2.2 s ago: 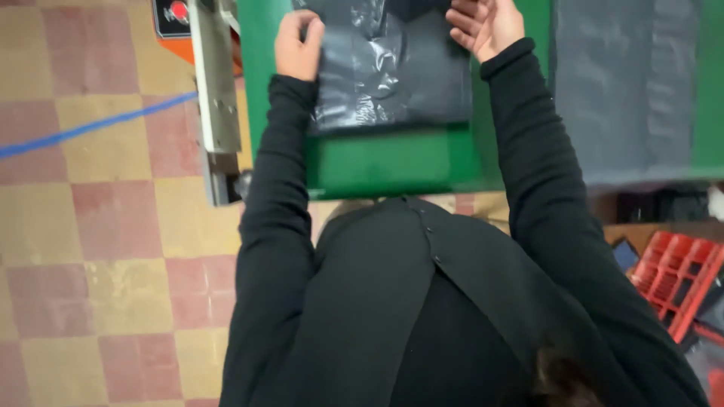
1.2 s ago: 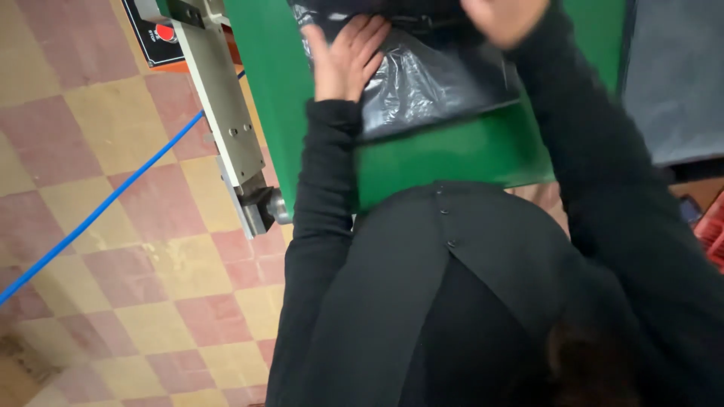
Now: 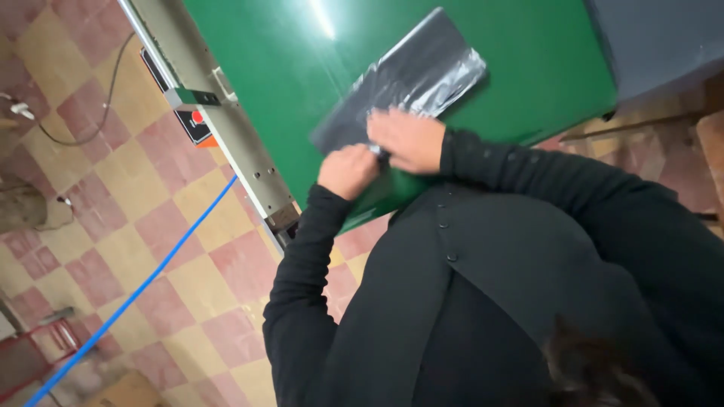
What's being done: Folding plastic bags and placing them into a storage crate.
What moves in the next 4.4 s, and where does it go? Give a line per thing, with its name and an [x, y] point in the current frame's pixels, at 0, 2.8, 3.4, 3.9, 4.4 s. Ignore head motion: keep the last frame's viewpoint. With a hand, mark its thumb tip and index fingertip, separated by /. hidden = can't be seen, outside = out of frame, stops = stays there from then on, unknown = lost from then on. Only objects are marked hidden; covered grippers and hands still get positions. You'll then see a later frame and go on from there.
dark gray plastic bag: [402, 88] [424, 85] stops
dark gray plastic bag: [662, 40] outside outside outside outside
left hand: [374, 168]/[367, 164] outside outside outside outside

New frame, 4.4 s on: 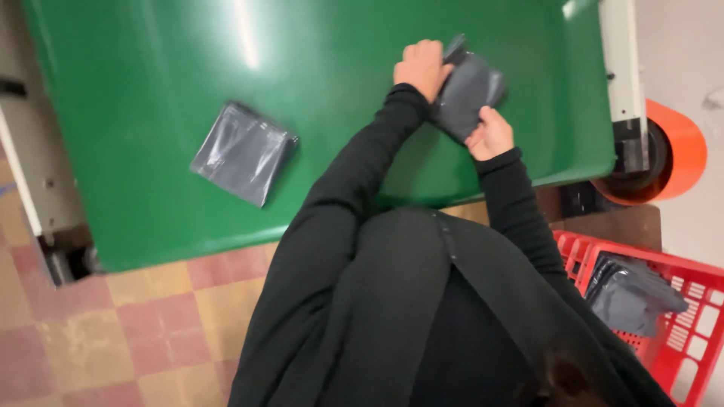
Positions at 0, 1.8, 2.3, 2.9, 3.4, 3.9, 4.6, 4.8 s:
dark gray plastic bag: [243, 153] [447, 286] [552, 277] [626, 271] [660, 309] hidden hidden hidden
dark gray plastic bag: [466, 90] [438, 286] [547, 277] [625, 272] [660, 309] hidden hidden hidden
left hand: [454, 64]/[437, 53] [457, 271]/[471, 254] [604, 316]/[617, 313] [605, 287]/[610, 279] [599, 321]/[600, 313] [205, 211]/[170, 202] [73, 107]/[23, 85] [68, 107]/[29, 92]
right hand: [486, 110]/[482, 109] [471, 284]/[482, 274] unknown

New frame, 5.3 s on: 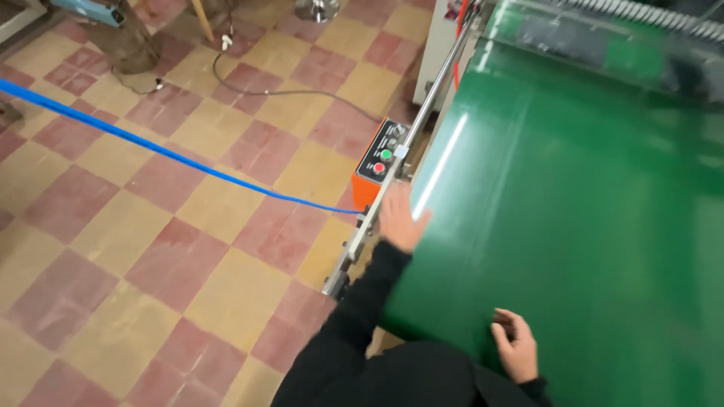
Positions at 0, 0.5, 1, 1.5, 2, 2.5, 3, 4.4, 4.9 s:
left hand: [428, 211]/[405, 184] [483, 314]/[507, 312] [565, 345]/[600, 349] [615, 381]/[637, 366] [578, 361]/[643, 399] [542, 377]/[559, 372] [530, 376]/[545, 370] [414, 405]/[423, 404] [404, 392]/[401, 406]
right hand: [497, 323]/[501, 309] [488, 336]/[485, 306] [614, 362]/[590, 335] [627, 376]/[604, 347] [637, 399]/[616, 386] [553, 380]/[553, 367] [526, 375]/[526, 369] outside outside

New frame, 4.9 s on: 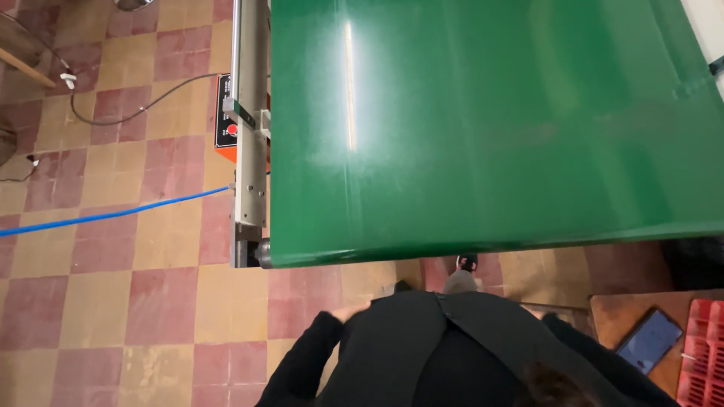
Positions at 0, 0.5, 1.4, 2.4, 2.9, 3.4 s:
left hand: [368, 303]/[376, 314] [349, 360]/[364, 369] [380, 316]/[378, 317] [507, 275]/[509, 267] [509, 229]/[504, 209] [521, 248]/[530, 204]
right hand: [498, 312]/[487, 310] [508, 330]/[499, 326] [520, 326]/[519, 322] [486, 261]/[477, 251] [558, 227]/[566, 218] [607, 231]/[607, 229]

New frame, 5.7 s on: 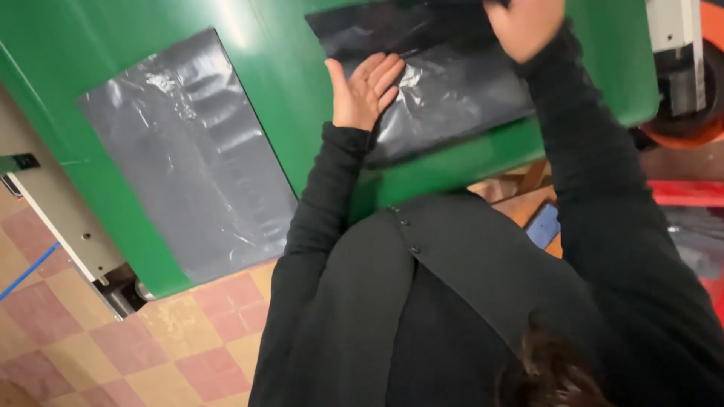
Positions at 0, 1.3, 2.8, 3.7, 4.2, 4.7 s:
dark gray plastic bag: [190, 158] [190, 158] [237, 185] [218, 147] [208, 130] [227, 136]
dark gray plastic bag: [441, 79] [431, 106] [476, 107] stops
left hand: [331, 60]/[384, 51] [396, 168]/[384, 136] [266, 256]/[254, 253] [107, 183]/[130, 173] [143, 154]/[114, 143] [112, 150]/[171, 124]
right hand: [503, 21]/[500, 14] [451, 126]/[461, 81] [349, 233]/[345, 220] [243, 97]/[237, 100] unknown

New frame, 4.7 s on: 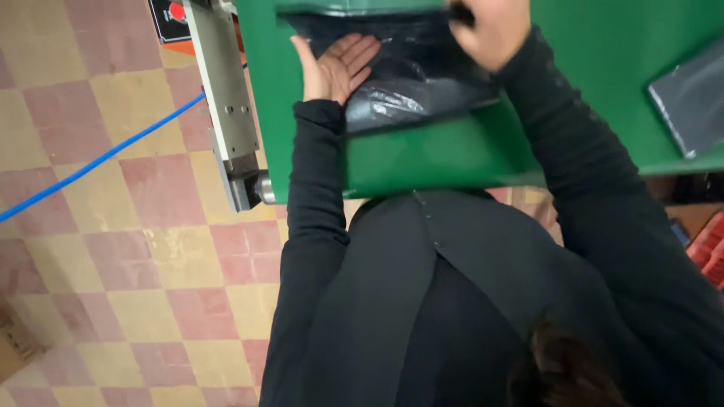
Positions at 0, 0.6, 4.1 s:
dark gray plastic bag: [396, 70] [403, 111] hidden
left hand: [299, 43]/[357, 37] [360, 148]/[353, 139] [536, 208]/[538, 195]

